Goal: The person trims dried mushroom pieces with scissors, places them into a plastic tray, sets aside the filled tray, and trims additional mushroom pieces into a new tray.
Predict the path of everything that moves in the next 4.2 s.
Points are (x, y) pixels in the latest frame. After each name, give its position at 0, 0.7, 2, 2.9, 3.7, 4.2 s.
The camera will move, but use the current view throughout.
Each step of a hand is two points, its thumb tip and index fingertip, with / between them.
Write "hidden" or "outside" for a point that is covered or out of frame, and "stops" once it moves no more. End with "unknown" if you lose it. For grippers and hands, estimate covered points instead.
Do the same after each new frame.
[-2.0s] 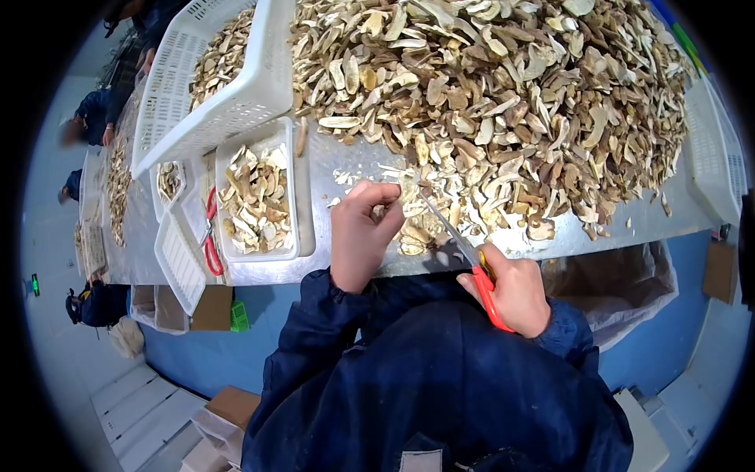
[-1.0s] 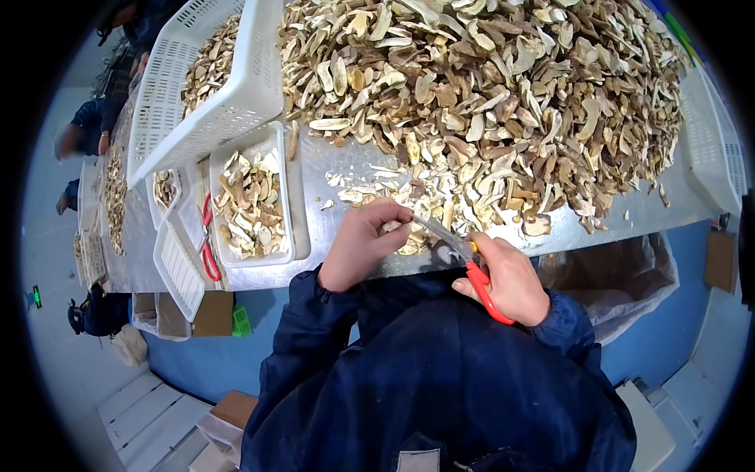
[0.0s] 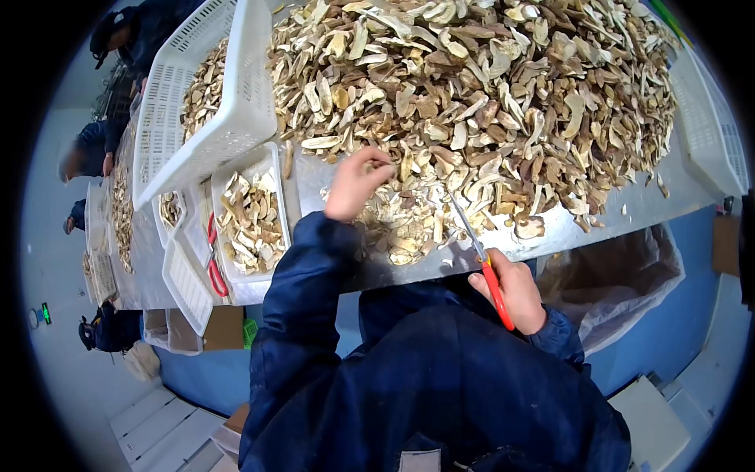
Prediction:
red and yellow handled scissors: (484, 260) (480, 257) (477, 247) (472, 250) (453, 255) (451, 257)
broad tan mushroom slice: hidden hidden hidden (329, 185) (370, 213) (371, 207)
left hand: (386, 166)/(384, 163) (362, 176)/(365, 164) (248, 205)/(250, 195) (327, 194)/(326, 166) (365, 219)/(378, 203) (366, 213)/(376, 199)
right hand: (466, 278)/(487, 263) (463, 279)/(480, 255) (460, 267)/(476, 251) (453, 273)/(472, 249) (440, 284)/(456, 243) (437, 285)/(453, 243)

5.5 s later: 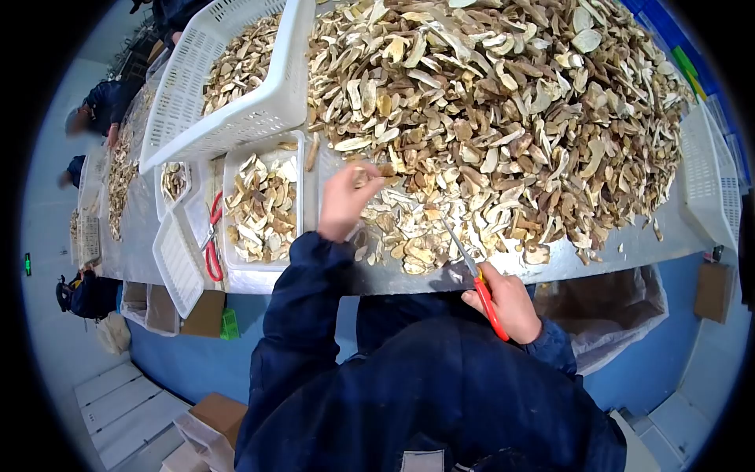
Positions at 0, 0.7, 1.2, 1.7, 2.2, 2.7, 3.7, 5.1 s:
red and yellow handled scissors: (477, 276) (485, 275) (483, 276) (461, 280) (477, 277) (478, 274) (482, 275) (453, 269)
small pale mushroom piece: hidden (328, 187) (358, 189) (409, 236) hidden hidden hidden hidden
left hand: (379, 183)/(374, 173) (325, 166)/(334, 157) (377, 192)/(372, 192) (420, 243)/(415, 242) (379, 162)/(376, 161) (387, 183)/(387, 181) (403, 179)/(399, 159) (371, 224)/(385, 205)
right hand: (460, 296)/(481, 278) (469, 297)/(489, 278) (469, 298)/(484, 270) (447, 303)/(463, 278) (461, 298)/(479, 281) (463, 294)/(481, 277) (467, 296)/(481, 272) (441, 291)/(462, 248)

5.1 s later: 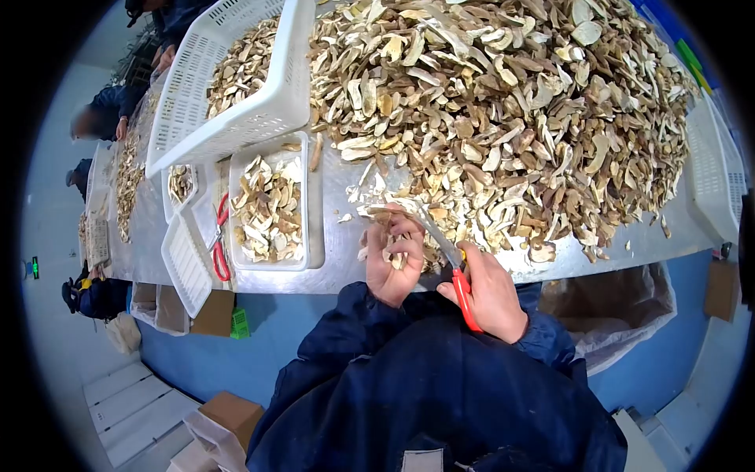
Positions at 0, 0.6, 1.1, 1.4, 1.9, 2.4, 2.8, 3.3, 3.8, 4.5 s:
red and yellow handled scissors: (457, 268) (486, 267) (493, 271) (489, 268) (486, 269) (478, 270) (478, 271) (474, 273) (473, 276) (484, 275)
white mushroom slice: hidden hidden hidden (346, 169) (390, 185) (400, 206) (414, 225) (424, 227) (408, 227) hidden
left hand: (373, 223)/(387, 205) (247, 186)/(232, 172) (359, 161)/(351, 141) (357, 170)/(348, 156) (380, 190)/(404, 175) (414, 213)/(417, 199) (436, 239)/(432, 218) (432, 237)/(432, 228) (417, 242)/(418, 227) (381, 169)/(363, 169)
right hand: (444, 290)/(466, 247) (467, 289)/(483, 252) (472, 291)/(492, 255) (472, 287)/(489, 253) (467, 292)/(485, 251) (459, 299)/(481, 254) (459, 298)/(480, 254) (459, 297)/(479, 256) (458, 298)/(477, 271) (470, 296)/(487, 264)

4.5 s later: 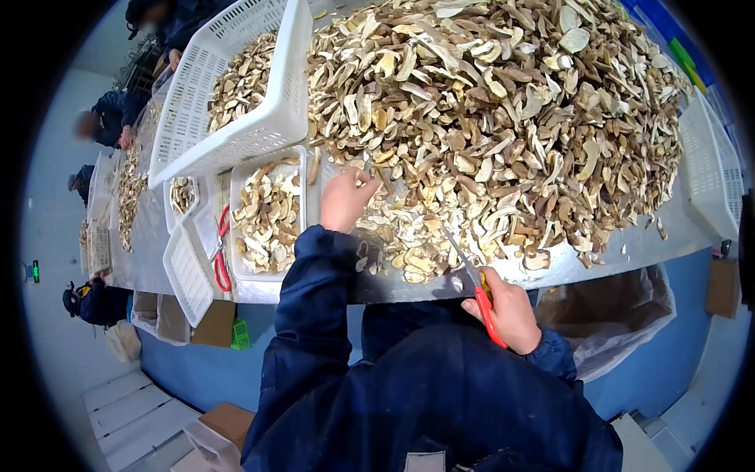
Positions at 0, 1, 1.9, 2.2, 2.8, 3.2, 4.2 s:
left hand: (377, 182)/(360, 182) (340, 200)/(352, 187) (281, 191)/(269, 174) (404, 200)/(402, 187) (406, 198)/(401, 192) (417, 190)/(411, 199) (411, 184)/(405, 166)

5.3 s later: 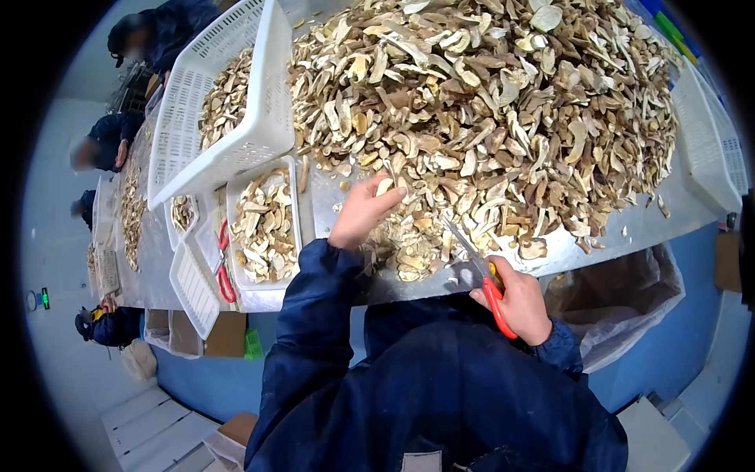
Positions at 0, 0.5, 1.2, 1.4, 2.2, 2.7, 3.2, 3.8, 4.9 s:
left hand: (403, 188)/(408, 189) (244, 201)/(238, 204) (396, 191)/(380, 176) (403, 198)/(383, 180) (381, 183)/(378, 174) (374, 194)/(372, 187) (328, 178)/(334, 183) (382, 183)/(380, 175) (402, 193)/(405, 184)

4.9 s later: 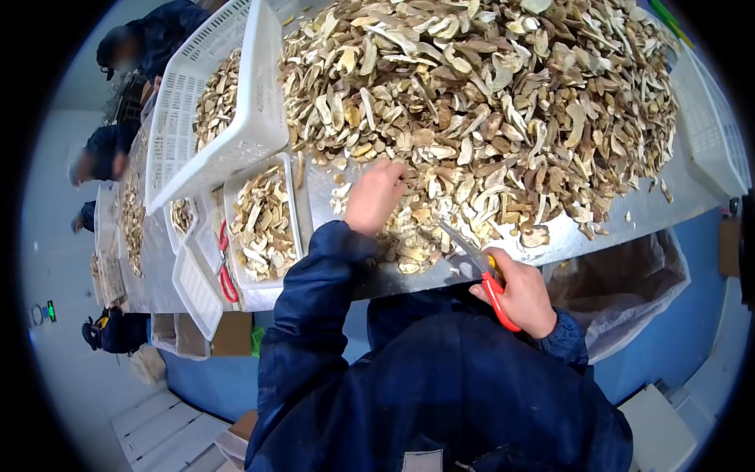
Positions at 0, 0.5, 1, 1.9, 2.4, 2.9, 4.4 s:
red and yellow handled scissors: (485, 268) (483, 270) (488, 260) (430, 259) (297, 259) (301, 260) hidden
white plastic tray of mushroom pieces: (263, 222) (263, 222) (263, 222) (268, 235) (235, 279) (243, 268) (298, 229)
left hand: (399, 185)/(401, 175) (387, 168)/(386, 162) (267, 201)/(261, 193) (258, 291)/(260, 285) (239, 339)/(239, 330) (240, 331)/(239, 321) (257, 295)/(259, 285)
right hand: (473, 290)/(489, 254) (470, 292)/(488, 256) (474, 284)/(486, 246) (421, 285)/(435, 249) (302, 269)/(304, 249) (287, 181)/(286, 175) (359, 164)/(360, 156)

